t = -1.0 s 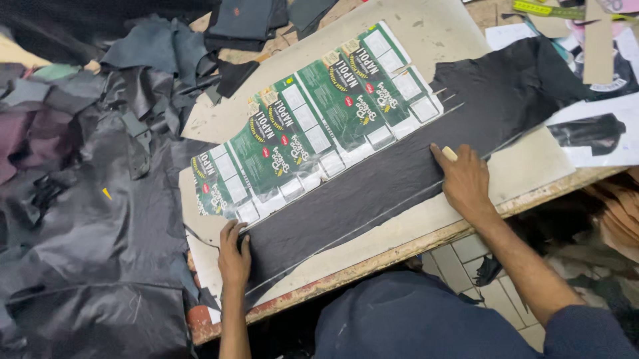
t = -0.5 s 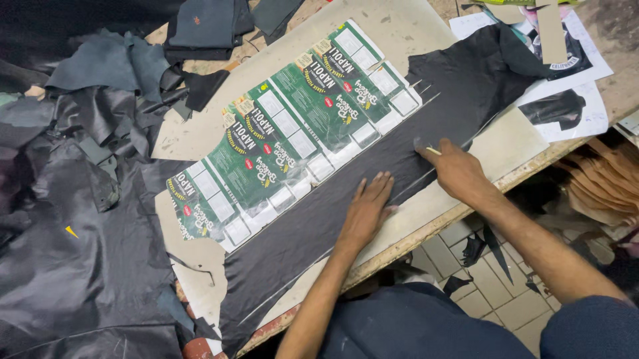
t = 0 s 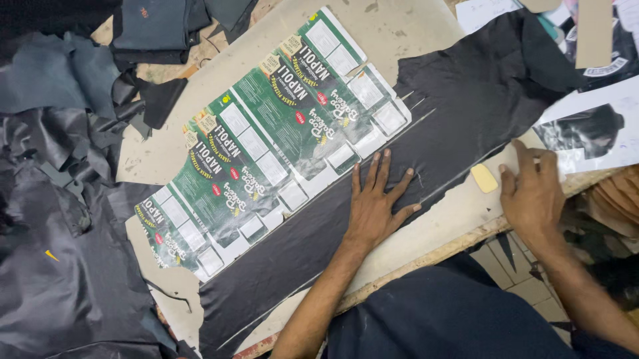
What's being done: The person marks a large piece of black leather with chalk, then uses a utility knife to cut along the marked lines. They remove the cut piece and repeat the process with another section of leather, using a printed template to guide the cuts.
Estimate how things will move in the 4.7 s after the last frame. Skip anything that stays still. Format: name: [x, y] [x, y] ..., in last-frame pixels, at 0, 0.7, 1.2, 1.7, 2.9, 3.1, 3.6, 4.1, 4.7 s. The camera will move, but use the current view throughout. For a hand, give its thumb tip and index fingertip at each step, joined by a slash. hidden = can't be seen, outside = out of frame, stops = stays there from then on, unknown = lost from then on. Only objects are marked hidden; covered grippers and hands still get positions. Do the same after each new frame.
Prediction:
yellow tailor's chalk: [484, 178] [484, 178] [485, 177] [398, 249] [211, 290] [220, 315] [230, 338] [206, 292] [298, 275]
left hand: [420, 209]/[410, 171] [433, 249]/[426, 196] [417, 255]/[432, 245] [359, 282]/[364, 268] [215, 281]/[206, 276] [213, 281]/[205, 277] [213, 283]/[205, 279] [213, 281]/[206, 279] [213, 276]/[208, 273]
right hand: [501, 172]/[508, 147] [496, 129]/[466, 104] [482, 188]/[493, 166] [403, 245]/[400, 224] [225, 279]/[221, 264] [238, 305]/[232, 289] [251, 329]/[245, 312] [222, 284]/[215, 268] [311, 269]/[314, 252]

